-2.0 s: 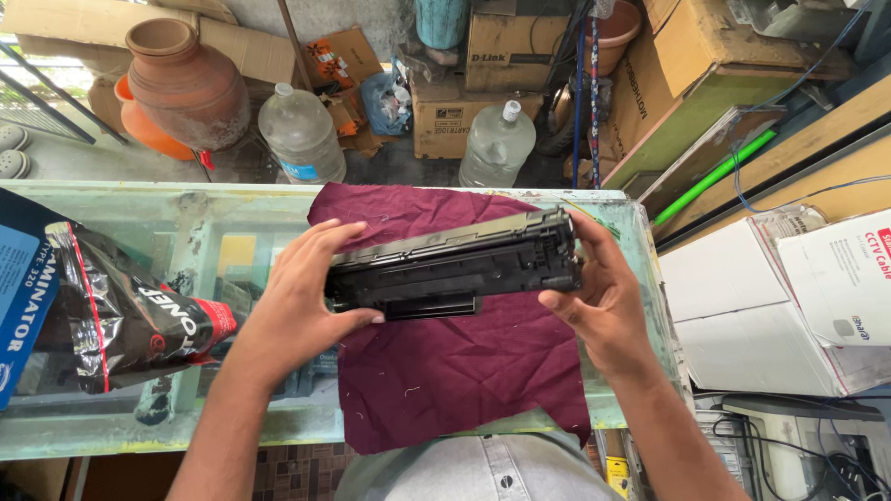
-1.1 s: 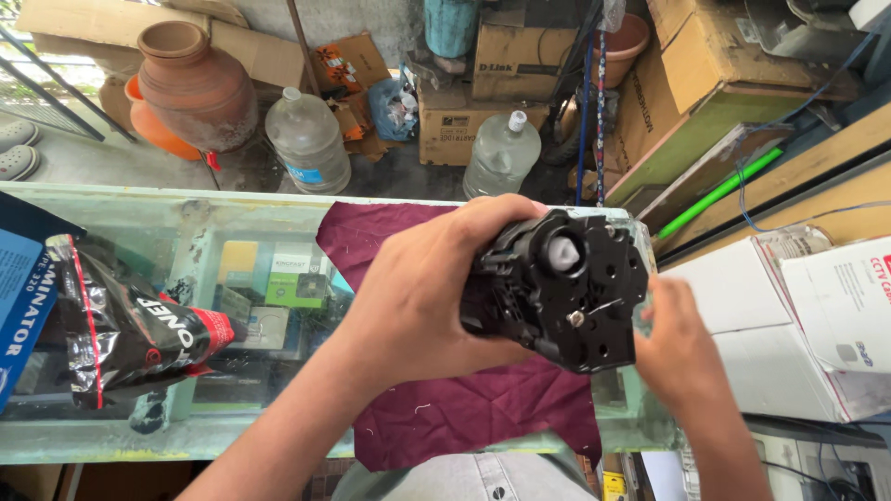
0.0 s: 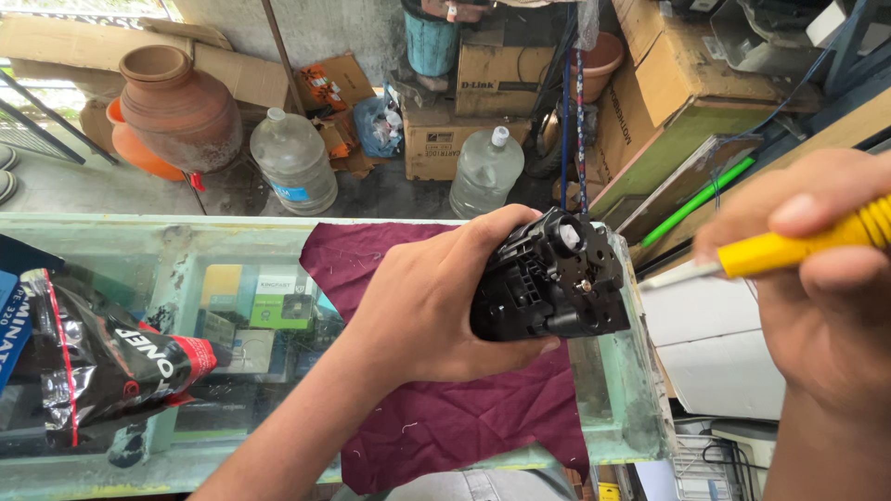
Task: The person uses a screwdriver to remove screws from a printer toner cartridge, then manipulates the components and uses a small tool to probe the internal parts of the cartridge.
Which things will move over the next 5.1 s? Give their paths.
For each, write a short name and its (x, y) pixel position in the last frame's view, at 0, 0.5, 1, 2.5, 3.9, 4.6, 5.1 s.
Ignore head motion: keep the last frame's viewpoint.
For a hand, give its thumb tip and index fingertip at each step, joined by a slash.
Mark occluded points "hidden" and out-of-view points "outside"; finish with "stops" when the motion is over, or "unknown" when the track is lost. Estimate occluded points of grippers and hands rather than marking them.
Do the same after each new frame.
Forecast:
black toner cartridge: (540, 284) (516, 287) (516, 298) (418, 347) stops
yellow-handled screwdriver: (773, 252) (670, 221) (664, 240) (579, 346) (576, 349) (585, 352) (572, 358)
left hand: (545, 344)/(527, 209) (530, 348)/(513, 218) (526, 354)/(521, 233) (485, 375)/(493, 324) (488, 373)/(491, 322) (487, 374)/(495, 320) (485, 379)/(498, 323)
right hand: (835, 271)/(794, 249) (712, 202)/(676, 204) (687, 232)/(659, 234) (585, 352)/(565, 338) (564, 352)/(554, 343) (553, 355)/(549, 345) (556, 364)/(554, 349)

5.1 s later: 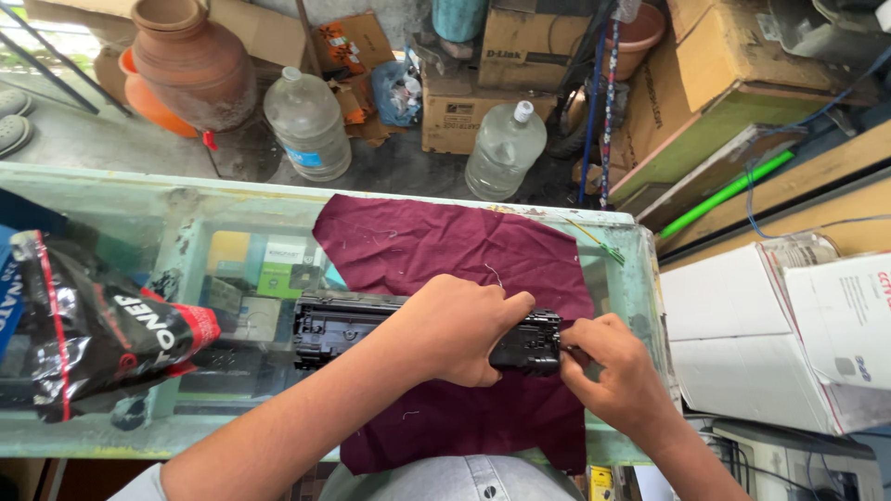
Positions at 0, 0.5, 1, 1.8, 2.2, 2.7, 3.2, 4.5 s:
black toner cartridge: (426, 335) (426, 337) (426, 337) (433, 310) (405, 302) (442, 308) (373, 348) (373, 348)
yellow-handled screwdriver: (582, 356) (589, 355) (586, 355) hidden hidden (602, 229) (506, 329) (588, 321)
left hand: (490, 372)/(507, 316) (487, 372)/(506, 316) (487, 375)/(505, 314) (502, 354)/(491, 299) (473, 340)/(463, 291) (504, 324)/(466, 287) (400, 356)/(406, 331) outside
right hand: (564, 362)/(564, 346) (566, 351)/(568, 358) (564, 359)/(556, 354) (549, 380)/(547, 361) (557, 358)/(547, 344) (569, 234)/(569, 221) (468, 307)/(466, 312) (577, 263)/(564, 285)

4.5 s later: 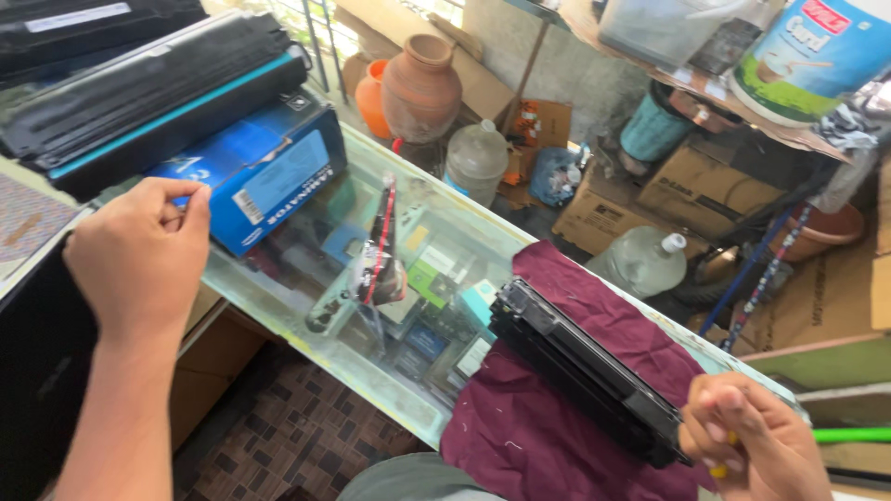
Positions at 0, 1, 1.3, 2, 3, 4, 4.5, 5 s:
black toner cartridge: (588, 372) (588, 372) (588, 372) (588, 372) (606, 354) (733, 394) (772, 406) (775, 409)
yellow-handled screwdriver: (724, 452) (719, 444) (721, 443) (750, 443) (700, 469) hidden hidden hidden
left hand: (206, 194)/(194, 197) (214, 180)/(202, 174) (185, 163)/(183, 177) (143, 182)/(161, 187) (538, 311)/(530, 243) (558, 445)/(573, 369) (579, 495)/(608, 396) (666, 495)/(666, 378)
right hand: (736, 392)/(709, 405) (741, 384)/(706, 386) (746, 387)/(708, 387) (786, 390)/(740, 394) (675, 466)/(693, 421) (830, 439)/(890, 365) (807, 392)/outside (704, 477)/(780, 359)

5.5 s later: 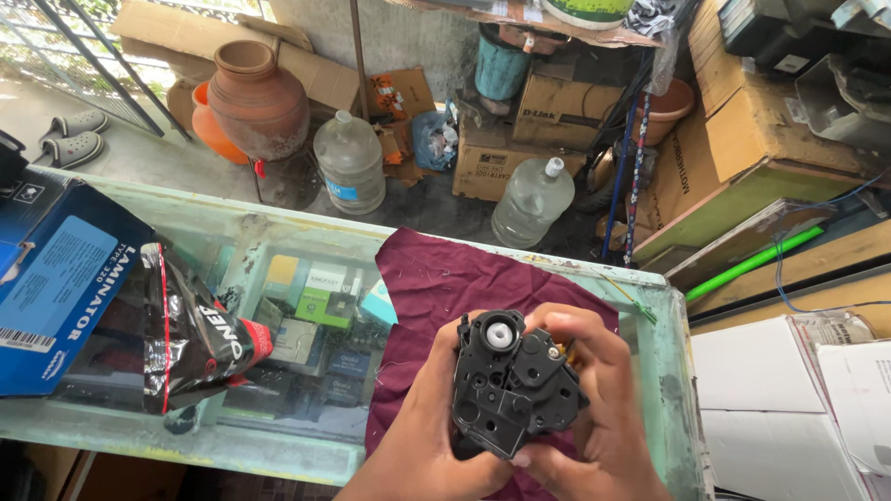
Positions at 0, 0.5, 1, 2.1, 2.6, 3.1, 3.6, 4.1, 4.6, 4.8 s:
black toner cartridge: (512, 383) (494, 383) (508, 388) (414, 359) (488, 368) (503, 414) (522, 387) (566, 324) (562, 329) (565, 359)
yellow-handled screwdriver: (564, 349) hidden hidden (574, 387) (635, 406) hidden hidden hidden hidden hidden
left hand: (517, 454)/(503, 327) (524, 474)/(482, 314) (524, 472)/(499, 326) (275, 297)/(366, 277) (374, 343)/(442, 330) (417, 337)/(498, 354) (415, 342)/(495, 347) (444, 339)/(549, 397) (534, 422)/(515, 240) (606, 444)/(595, 260)
right hand: (512, 454)/(559, 318) (493, 444)/(545, 328) (486, 454)/(556, 334) (565, 393)/(552, 348) (497, 416)/(531, 333) (505, 423)/(541, 333) (526, 410)/(550, 348) (562, 381)/(572, 341) (567, 385)/(580, 312) (538, 426)/(542, 366)

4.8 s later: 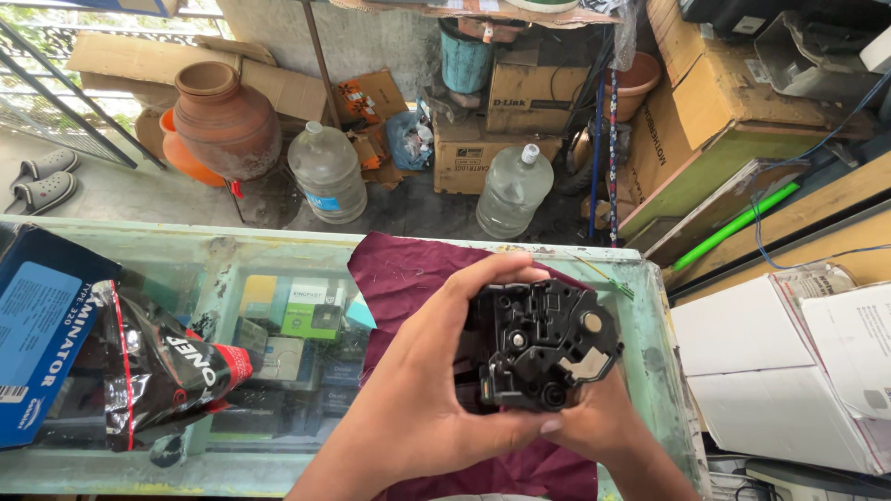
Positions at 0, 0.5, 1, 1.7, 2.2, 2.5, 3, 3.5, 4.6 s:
black toner cartridge: (540, 345) (526, 395) (515, 405) (462, 416) (477, 424) (528, 382) (519, 369) (524, 349) (545, 385)
left hand: (557, 431)/(531, 248) (538, 458)/(499, 326) (531, 477)/(485, 331) (483, 499)/(431, 336) outside/(461, 341) (484, 473)/(478, 327) (481, 432)/(474, 326) (521, 408)/(466, 313) (541, 427)/(473, 337)
right hand: (515, 416)/(516, 355) (513, 452)/(510, 312) (503, 446)/(504, 323) (495, 430)/(512, 351) (517, 405)/(505, 344) (543, 364)/(518, 307) (593, 470)/(525, 278) (546, 434)/(539, 257) (531, 471)/(592, 273)

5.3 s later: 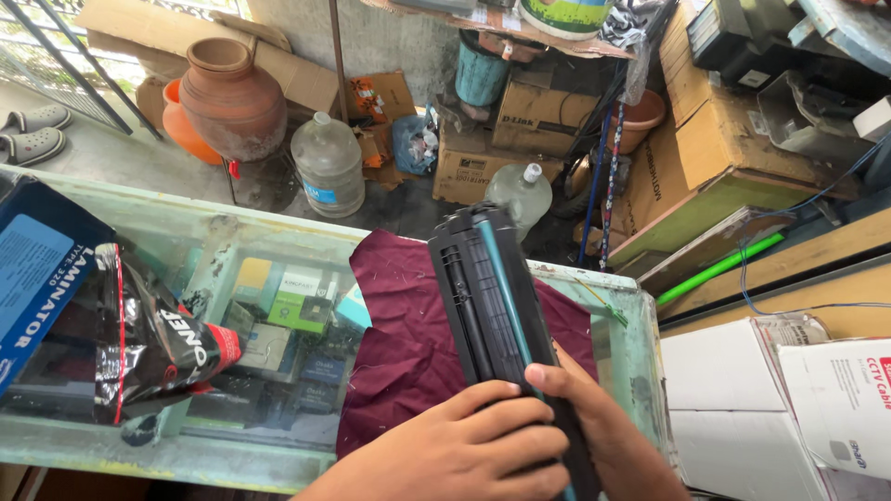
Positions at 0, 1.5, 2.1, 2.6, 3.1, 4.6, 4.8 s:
black toner cartridge: (504, 341) (502, 355) (501, 356) (481, 391) (477, 440) (449, 395) (453, 366)
left hand: (520, 496)/(554, 479) (518, 395)/(468, 262) (515, 397)/(468, 267) (488, 490)/(483, 300) (480, 500)/(482, 349) (381, 438)/(444, 335) (387, 363)/(446, 293)
right hand: (540, 371)/(510, 338) (513, 436)/(503, 351) (510, 440)/(492, 356) (500, 468)/(492, 379) (525, 383)/(486, 361) (423, 467)/(495, 351) (416, 444)/(498, 330)

